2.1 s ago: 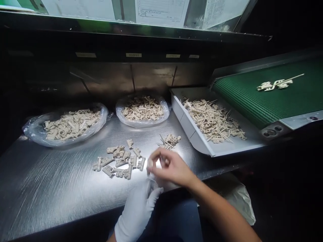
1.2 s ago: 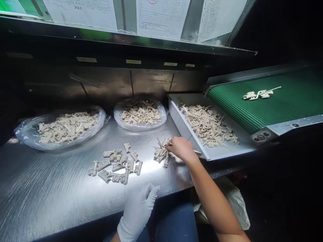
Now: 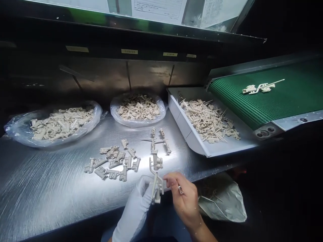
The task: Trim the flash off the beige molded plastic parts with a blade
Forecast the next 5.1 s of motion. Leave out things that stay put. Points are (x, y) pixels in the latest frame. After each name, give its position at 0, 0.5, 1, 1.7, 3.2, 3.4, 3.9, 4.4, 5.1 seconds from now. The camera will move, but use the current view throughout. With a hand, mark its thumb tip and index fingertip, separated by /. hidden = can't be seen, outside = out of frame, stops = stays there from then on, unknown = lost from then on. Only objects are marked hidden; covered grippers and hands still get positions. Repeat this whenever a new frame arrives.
slim white-handled trimming blade: (180, 190) (185, 189) (181, 188) (194, 198) hidden hidden hidden hidden hidden
beige branched plastic runner: (155, 177) (169, 183) (164, 184) (194, 185) hidden hidden hidden hidden hidden
beige molded plastic part: (156, 161) (166, 166) (167, 190) (167, 186) (159, 189) (156, 185) (157, 186) (155, 185) (159, 193)
beige molded plastic part: (158, 190) (161, 197) (153, 189) (160, 203) hidden hidden hidden hidden hidden
left hand: (159, 180)/(157, 191) (156, 181)/(160, 200) (164, 182)/(165, 193) (163, 179)/(165, 189) (162, 178)/(160, 200) (161, 178)/(161, 204) (162, 179)/(159, 202) (155, 177)/(158, 201) (163, 188)/(162, 207)
right hand: (169, 177)/(164, 183) (173, 178)/(173, 193) (172, 180)/(172, 191) (193, 178)/(182, 180) (164, 195)/(157, 174) (163, 193)/(156, 176) (162, 198)/(156, 176) (169, 198)/(162, 173) (165, 195)/(159, 175)

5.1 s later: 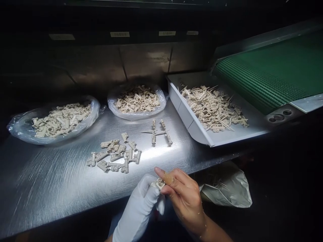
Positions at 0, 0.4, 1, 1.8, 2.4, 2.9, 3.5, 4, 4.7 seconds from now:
beige molded plastic part: (158, 186) (153, 187) (152, 189) (154, 192) (154, 191) (150, 183) (147, 190) (150, 190) (147, 192)
left hand: (161, 180)/(161, 199) (157, 186)/(156, 196) (156, 187)/(157, 195) (157, 179)/(154, 207) (157, 179)/(154, 205) (153, 181)/(155, 194) (151, 188)/(150, 200) (152, 189)/(152, 200) (149, 188)/(153, 198)
right hand: (163, 188)/(156, 168) (163, 186)/(157, 168) (161, 186)/(155, 170) (163, 190)/(155, 167) (161, 183)/(156, 161) (163, 187)/(151, 172) (163, 188)/(166, 189) stops

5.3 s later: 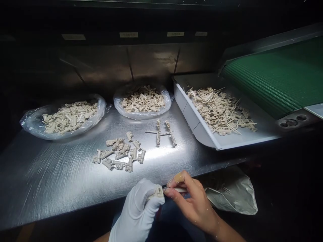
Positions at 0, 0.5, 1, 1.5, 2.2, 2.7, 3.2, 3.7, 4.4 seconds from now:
slim white-handled trimming blade: (180, 190) (180, 190) (180, 189) (182, 191) (199, 176) (177, 189) (179, 188) (182, 187) (179, 186)
beige molded plastic part: (156, 193) (155, 192) (153, 189) (152, 188) (151, 190) (154, 196) (151, 183) (152, 185) (152, 186)
left hand: (158, 193)/(160, 204) (155, 191)/(160, 197) (156, 186)/(160, 194) (155, 184)/(156, 197) (157, 186)/(155, 198) (152, 180)/(158, 208) (157, 182)/(156, 182) (156, 184)/(158, 189) (157, 185)/(161, 191)
right hand: (166, 189)/(170, 189) (167, 189)/(171, 190) (169, 189)/(170, 188) (172, 190)/(173, 189) (180, 187)/(166, 185) (162, 192)/(156, 188) (169, 184)/(160, 167) (164, 186)/(159, 167) (164, 189)/(156, 171)

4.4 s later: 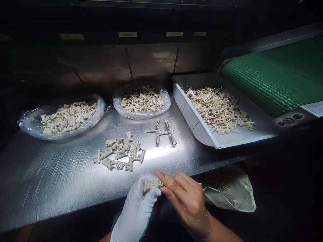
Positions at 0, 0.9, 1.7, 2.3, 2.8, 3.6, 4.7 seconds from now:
slim white-handled trimming blade: (179, 185) (173, 175) (207, 177) (185, 180) (182, 181) (180, 161) (197, 174)
beige molded plastic part: (152, 185) (149, 185) (151, 190) (154, 192) (151, 191) (153, 181) (153, 179)
left hand: (157, 184)/(161, 190) (153, 183)/(158, 183) (155, 187)/(156, 193) (149, 187)/(157, 180) (149, 189)/(157, 185) (150, 181)/(158, 176) (146, 178)/(154, 173)
right hand: (164, 188)/(156, 170) (170, 177)/(161, 173) (171, 184)/(172, 198) (171, 179)/(175, 186) (167, 183)/(170, 189) (161, 173)/(168, 164) (168, 175)/(167, 181)

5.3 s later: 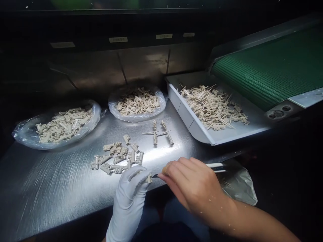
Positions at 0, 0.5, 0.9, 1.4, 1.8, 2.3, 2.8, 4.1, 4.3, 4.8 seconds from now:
slim white-handled trimming blade: (189, 170) (165, 194) (182, 190) (174, 188) (174, 185) (172, 179) hidden (177, 182) stops
beige molded plastic part: (148, 179) (119, 159) stops
beige molded plastic part: hidden hidden (155, 185) (156, 183) (153, 178) (153, 177) (160, 195) (156, 185) stops
left hand: (142, 178)/(148, 173) (144, 176)/(145, 156) (165, 186)/(162, 185) (155, 174)/(163, 191) (154, 172)/(159, 190) (153, 172)/(158, 187) (162, 186)/(162, 207) (158, 183)/(159, 196) (157, 187)/(160, 191) (156, 185)/(155, 203)
right hand: (163, 172)/(168, 180) (147, 195)/(147, 192) (162, 188)/(162, 183) (161, 194)/(152, 168) (158, 188)/(150, 169) (168, 184)/(158, 161) (164, 192)/(153, 174) (165, 184)/(157, 167) (164, 187)/(157, 167) (163, 187)/(154, 170)

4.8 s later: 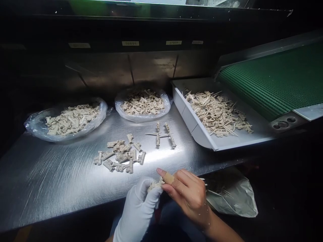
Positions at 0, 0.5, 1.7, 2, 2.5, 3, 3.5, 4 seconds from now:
slim white-handled trimming blade: (179, 182) hidden (201, 170) (202, 175) (198, 175) (178, 179) (181, 181) (171, 178)
beige molded plastic part: (155, 186) (157, 190) (149, 184) (148, 184) (151, 188) (147, 190) (147, 193) (144, 187)
left hand: (158, 184)/(155, 201) (158, 183)/(156, 207) (151, 183)/(157, 183) (151, 182)/(157, 185) (148, 185)/(152, 180) (153, 187)/(154, 191) (154, 192)/(154, 199) (147, 185)/(152, 192)
right hand: (165, 186)/(157, 169) (167, 188)/(157, 169) (166, 175)/(165, 171) (166, 181)/(168, 190) (164, 175)/(172, 189) (166, 179)/(168, 184) (166, 184)/(167, 188) (166, 182)/(158, 180)

